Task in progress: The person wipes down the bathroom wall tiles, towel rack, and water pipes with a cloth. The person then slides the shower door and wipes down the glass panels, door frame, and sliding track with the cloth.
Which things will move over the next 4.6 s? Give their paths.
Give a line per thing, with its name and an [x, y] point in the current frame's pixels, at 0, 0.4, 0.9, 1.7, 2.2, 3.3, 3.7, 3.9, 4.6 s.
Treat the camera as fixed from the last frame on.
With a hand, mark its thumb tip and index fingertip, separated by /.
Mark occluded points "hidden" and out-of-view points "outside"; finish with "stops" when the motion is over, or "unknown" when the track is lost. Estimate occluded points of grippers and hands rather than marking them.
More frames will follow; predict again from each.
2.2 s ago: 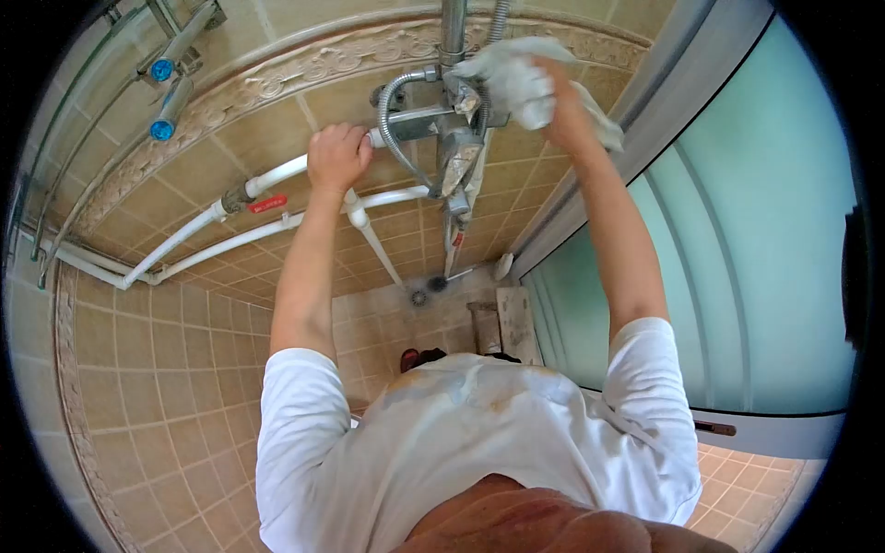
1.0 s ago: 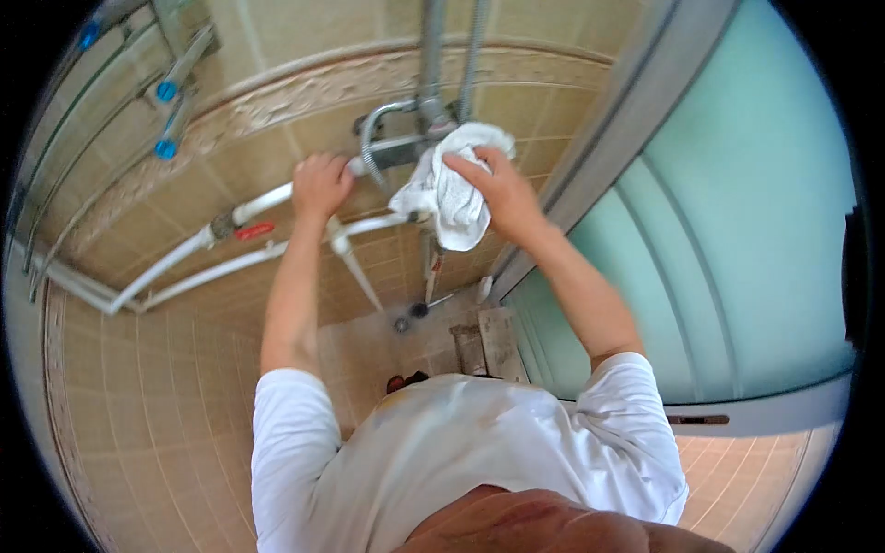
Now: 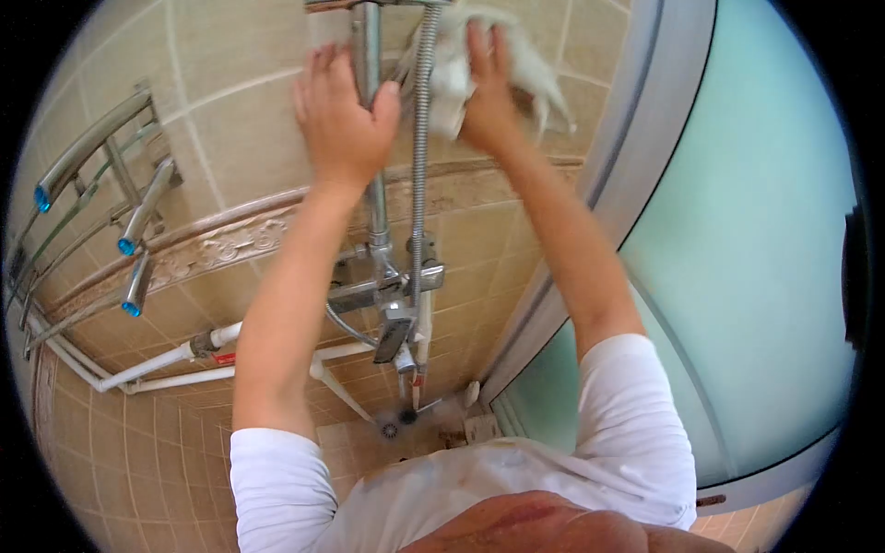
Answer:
white cleaning cloth: [477, 72] [470, 193] [489, 336] [498, 462] [519, 522] [520, 536] [485, 542] [505, 545] [489, 550]
frosted glass sliding door: [740, 297] [740, 297] [740, 297] [740, 297] [740, 297] [662, 433] [639, 448] [641, 445] [655, 440]
right hand: [439, 97]/[434, 54] [475, 186]/[449, 160] unknown

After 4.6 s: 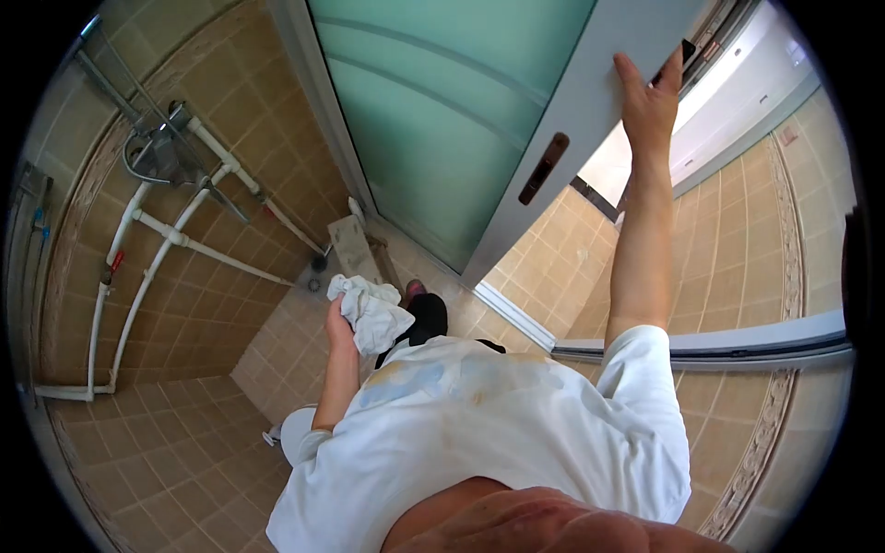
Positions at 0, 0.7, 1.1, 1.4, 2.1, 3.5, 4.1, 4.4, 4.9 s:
white cleaning cloth: [371, 311] [332, 278] [333, 194] [351, 97] [386, 86] hidden hidden hidden hidden
frosted glass sliding door: [449, 118] [529, 72] [569, 79] [596, 108] hidden outside outside stops
left hand: [342, 293]/[353, 286] [304, 262]/[312, 255] [311, 174]/[314, 166] [337, 74]/[336, 68] [378, 55]/[387, 54] unknown
right hand: [618, 55]/[659, 33] [720, 145]/[757, 140] [763, 209]/[789, 211] [739, 210]/[778, 221] unknown

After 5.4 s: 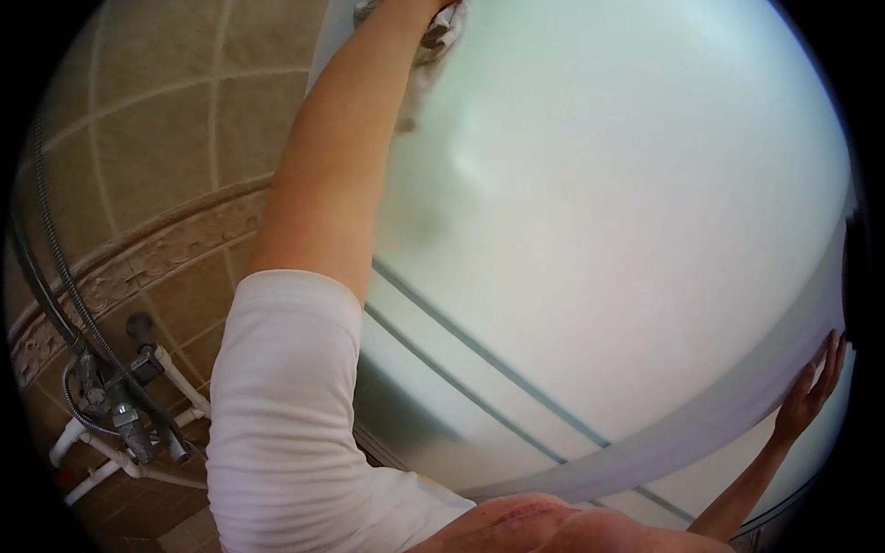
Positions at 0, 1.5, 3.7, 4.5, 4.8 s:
white cleaning cloth: [431, 41] [367, 137] hidden [417, 251] [380, 332]
left hand: outside [441, 45]/[435, 3] unknown

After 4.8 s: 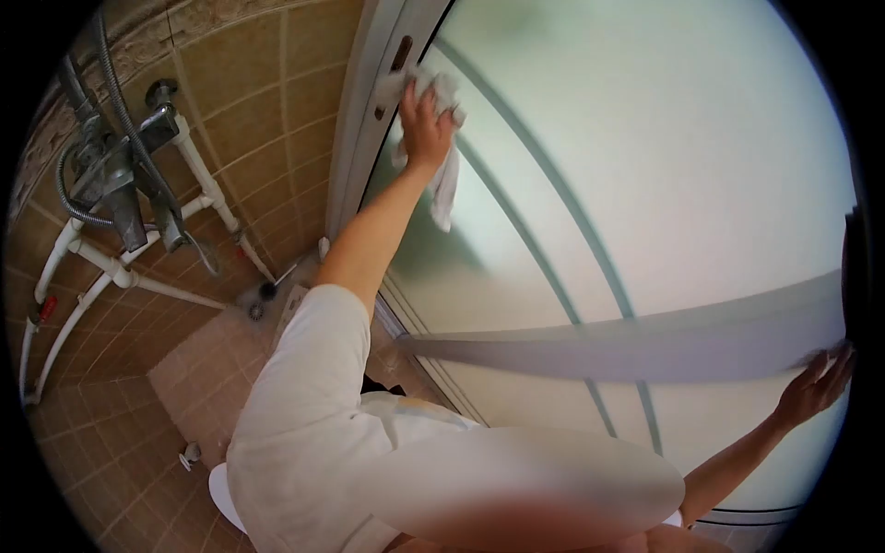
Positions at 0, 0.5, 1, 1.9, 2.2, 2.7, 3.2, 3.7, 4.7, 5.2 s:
white cleaning cloth: [436, 131] [649, 144] [728, 243] [575, 234] [574, 232] [576, 231] [636, 248] [480, 46] [385, 125] [367, 118]
left hand: [446, 113]/[434, 88] [667, 176]/[699, 165] [758, 250]/[777, 236] [602, 268]/[612, 252] [600, 267]/[612, 257] [603, 269]/[612, 256] [636, 277]/[666, 280] [504, 26]/[500, 0] [398, 79]/[386, 59] unknown

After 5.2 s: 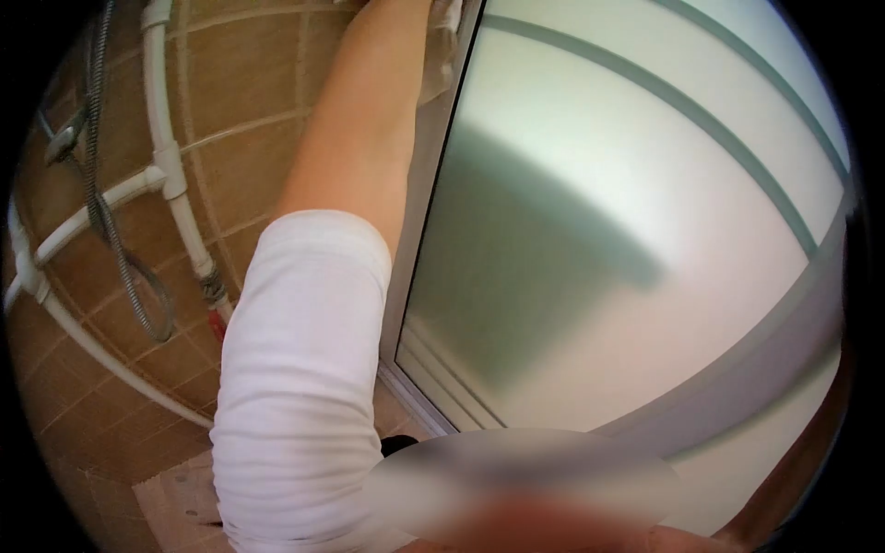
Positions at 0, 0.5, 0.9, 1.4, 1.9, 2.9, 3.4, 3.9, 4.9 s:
white cleaning cloth: [424, 112] [398, 112] [369, 212] [420, 103] [426, 82] [457, 192] [470, 249] [576, 86] [659, 138]

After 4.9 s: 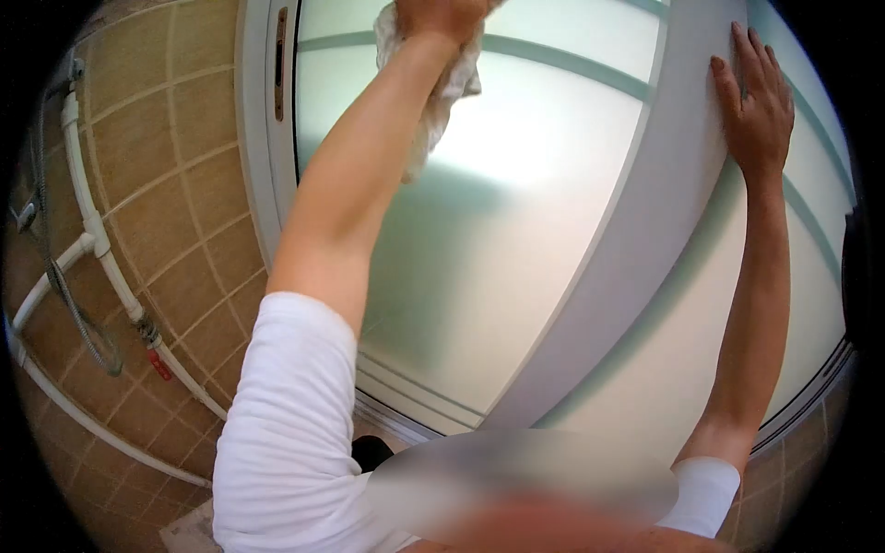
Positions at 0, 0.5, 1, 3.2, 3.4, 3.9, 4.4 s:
white cleaning cloth: [445, 76] [478, 164] [558, 164] [236, 213] [258, 242] [295, 325] [303, 243]
left hand: outside [511, 166]/[530, 147] [630, 126]/[630, 76] [267, 154]/[260, 137] [277, 221]/[272, 208] [295, 301]/[283, 286] [303, 203]/[288, 181]
right hand: [716, 68]/[733, 27] [715, 60]/[739, 35] [726, 72]/[748, 45] [704, 130]/[716, 96] [728, 139]/[734, 108] [718, 140]/[731, 117] [639, 110]/[648, 71]

